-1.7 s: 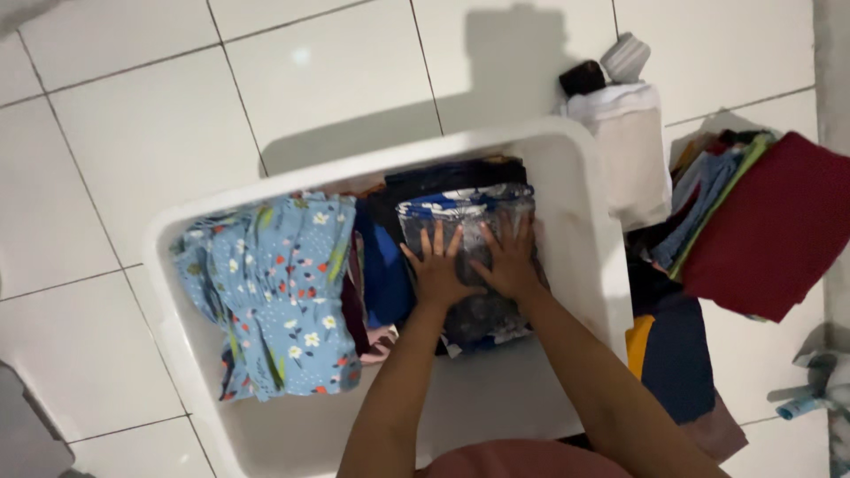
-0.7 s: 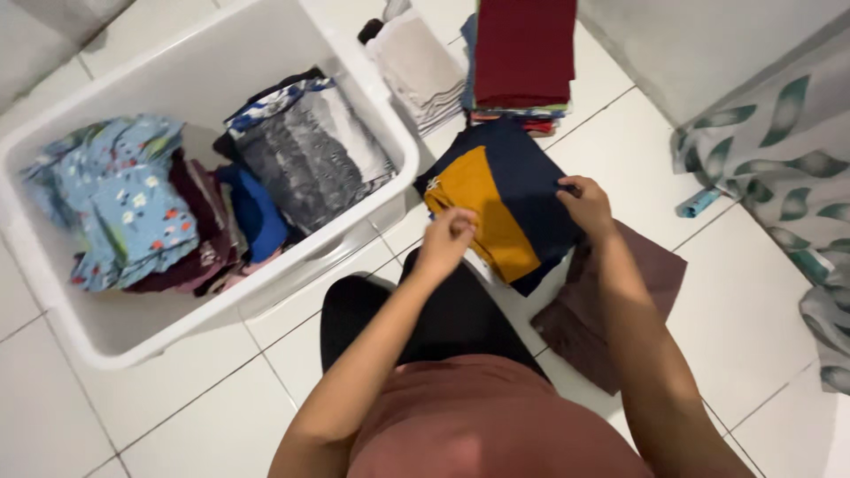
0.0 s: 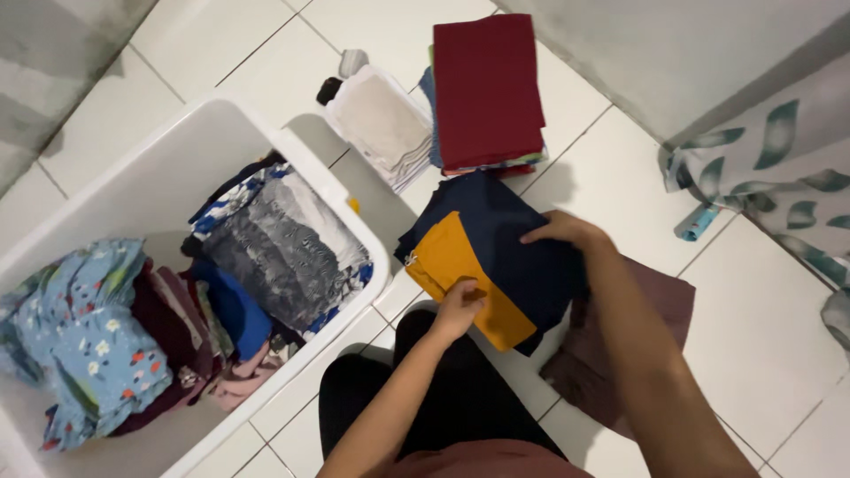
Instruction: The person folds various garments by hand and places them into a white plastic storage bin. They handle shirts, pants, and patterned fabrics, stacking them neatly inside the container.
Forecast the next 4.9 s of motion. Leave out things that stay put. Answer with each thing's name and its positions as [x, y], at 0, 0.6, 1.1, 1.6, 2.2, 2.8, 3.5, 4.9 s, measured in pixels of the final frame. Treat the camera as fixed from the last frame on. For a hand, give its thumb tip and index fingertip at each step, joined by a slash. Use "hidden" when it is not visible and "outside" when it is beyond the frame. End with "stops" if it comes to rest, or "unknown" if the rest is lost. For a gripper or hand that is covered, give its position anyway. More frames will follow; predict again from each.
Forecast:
mustard and navy shorts: [491, 262] [500, 263] [510, 249] [287, 192] [278, 237] [174, 260] stops
plain navy garment: hidden hidden [540, 289] [540, 289] [540, 289] [540, 289] [540, 289] [607, 283]
left hand: [482, 300]/[475, 283] [480, 298]/[465, 280] [466, 303]/[440, 273] [235, 295]/[239, 254] [252, 262]/[258, 253] [260, 234]/[226, 212] [361, 238]/[362, 220] [457, 249]/[470, 252]
right hand: [526, 242]/[528, 230] [501, 268]/[494, 227] [533, 268]/[546, 225] [346, 184]/[333, 135] [312, 211]/[316, 165] [248, 216]/[229, 184] [417, 279]/[413, 268] [640, 284]/[633, 272]

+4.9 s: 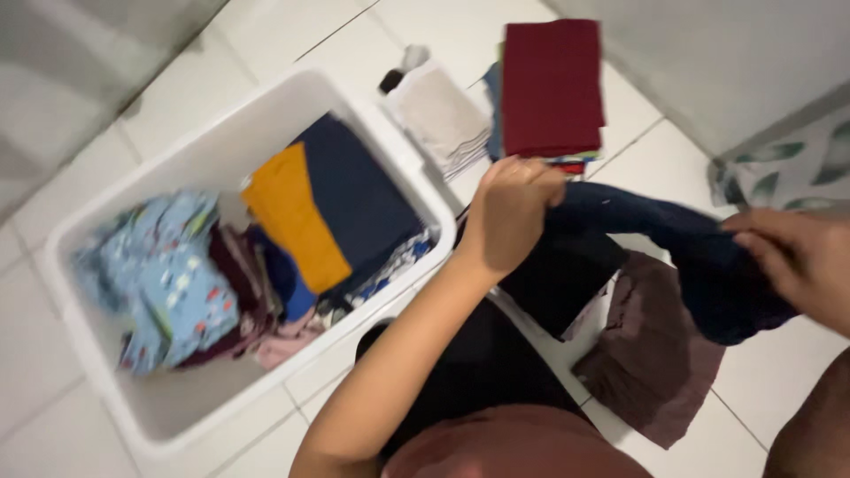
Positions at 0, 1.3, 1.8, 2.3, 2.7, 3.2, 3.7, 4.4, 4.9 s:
plain navy garment: [671, 246] [385, 167] [283, 197] [304, 203] stops
black garment with label: [558, 281] [558, 281] [558, 281] [558, 281] [558, 281] [558, 281] [558, 281] [520, 243] [507, 264]
right hand: [719, 232]/[708, 224] [466, 147]/[467, 127] [370, 193]/[367, 180] [304, 199]/[290, 164] [327, 217]/[317, 187] [337, 228]/[326, 199] [302, 188]/[294, 161] [596, 257]/[603, 249] [590, 252]/[610, 248]

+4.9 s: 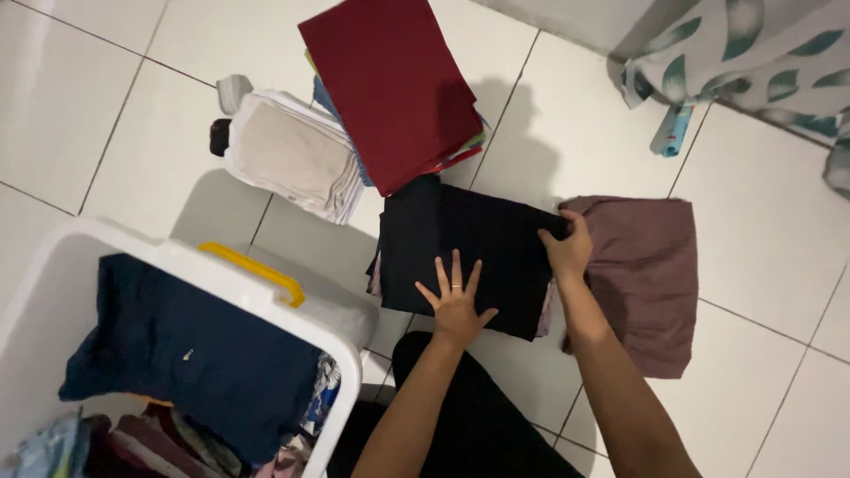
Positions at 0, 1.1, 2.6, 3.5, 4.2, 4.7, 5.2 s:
black garment with label: [465, 259] [394, 382] [170, 461] stops
pale pink cartoon-print garment: [545, 312] [545, 312] [545, 312] [450, 271] [444, 264] [337, 424] [72, 456]
left hand: [497, 316]/[479, 261] [337, 347]/[380, 306] [216, 376]/[162, 365] [434, 306]/[440, 290] [417, 293]/[414, 277] outside outside
right hand: [541, 233]/[561, 218] outside [226, 385]/[171, 339] [476, 332]/[470, 306] [544, 282]/[533, 267] [442, 444]/[426, 419] outside

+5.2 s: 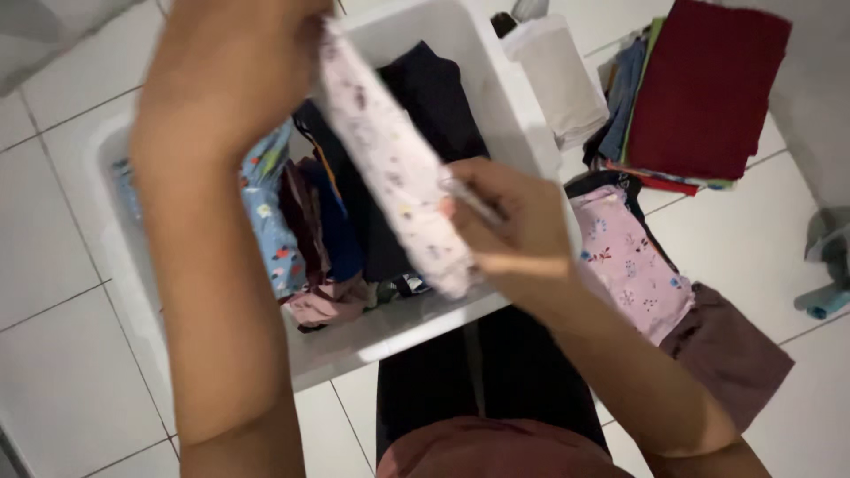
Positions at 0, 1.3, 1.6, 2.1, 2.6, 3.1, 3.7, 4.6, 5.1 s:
pale pink cartoon-print garment: [392, 159] [392, 135] [373, 130] stops
pink floral shorts: [631, 263] [631, 263] [632, 254] [632, 246] [774, 314] [580, 162] [399, 138] [392, 130] [392, 130]
dark gray geometric-print shorts: hidden hidden hidden [603, 294] [603, 294] [603, 294] [603, 294] [603, 294] [595, 237]
left hand: [296, 31]/[305, 15] [451, 217]/[457, 202] [555, 216]/[566, 204] [572, 252]/[580, 248] [698, 232]/[717, 220] [494, 197]/[494, 176] [391, 223]/[385, 211] [590, 286]/[604, 269] [547, 254]/[558, 244]
right hand: [453, 199]/[445, 184] [585, 302]/[600, 279] [580, 311]/[601, 280] [622, 301]/[623, 289] [836, 307]/[827, 291] [690, 12]/outside [373, 131]/[355, 92] [582, 282]/[598, 261] [580, 302]/[590, 275]

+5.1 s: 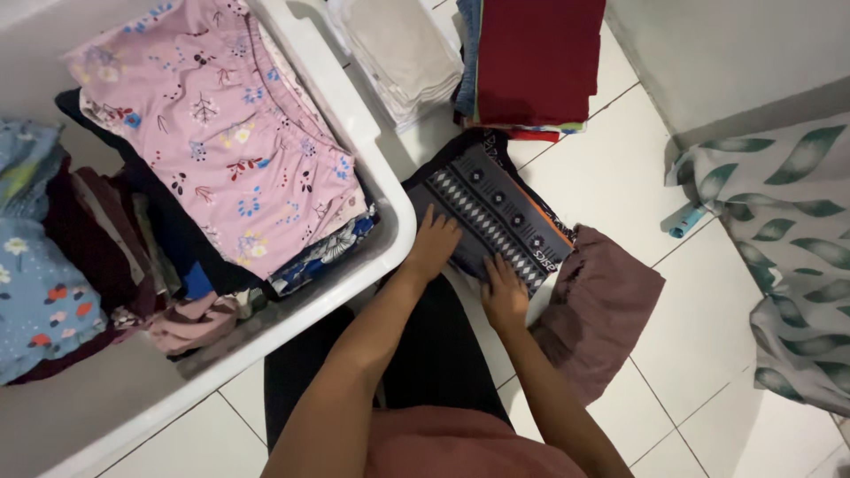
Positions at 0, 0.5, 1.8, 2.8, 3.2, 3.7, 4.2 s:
dark gray geometric-print shorts: [489, 219] [500, 206] [177, 178] [207, 134] [209, 142] stops
blue and white floral garment: hidden [489, 266] [489, 266] [481, 233] [481, 226] [491, 238] [520, 279]
left hand: [446, 242]/[455, 230] [459, 213]/[463, 203] unknown
right hand: [484, 285]/[490, 257] [549, 266]/[542, 248] [317, 190]/[299, 150] [527, 238]/[528, 228] [533, 238]/[547, 216] [522, 250]/[521, 235] [554, 239]/[539, 200]

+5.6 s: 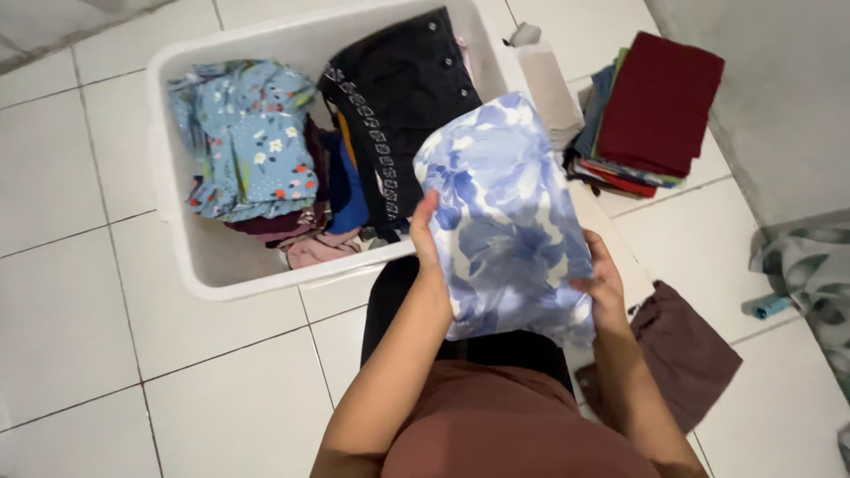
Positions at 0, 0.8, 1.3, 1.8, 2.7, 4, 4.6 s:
blue and white floral garment: [505, 226] [410, 126] [408, 118] [418, 120] stops
cream garment: [614, 246] [614, 246] [614, 246] [614, 246] [556, 251] [670, 294] [494, 63]
left hand: [426, 189]/[482, 177] [382, 126]/[363, 122] [406, 124]/[372, 82] [600, 222]/[612, 211] [524, 231]/[515, 221] [620, 303]/[648, 252] unknown
right hand: [575, 285]/[572, 225] [459, 155]/[470, 140] [494, 146]/[499, 139] [622, 279]/[621, 275] [564, 216]/[569, 203] [748, 322]/[720, 307] [615, 17]/outside

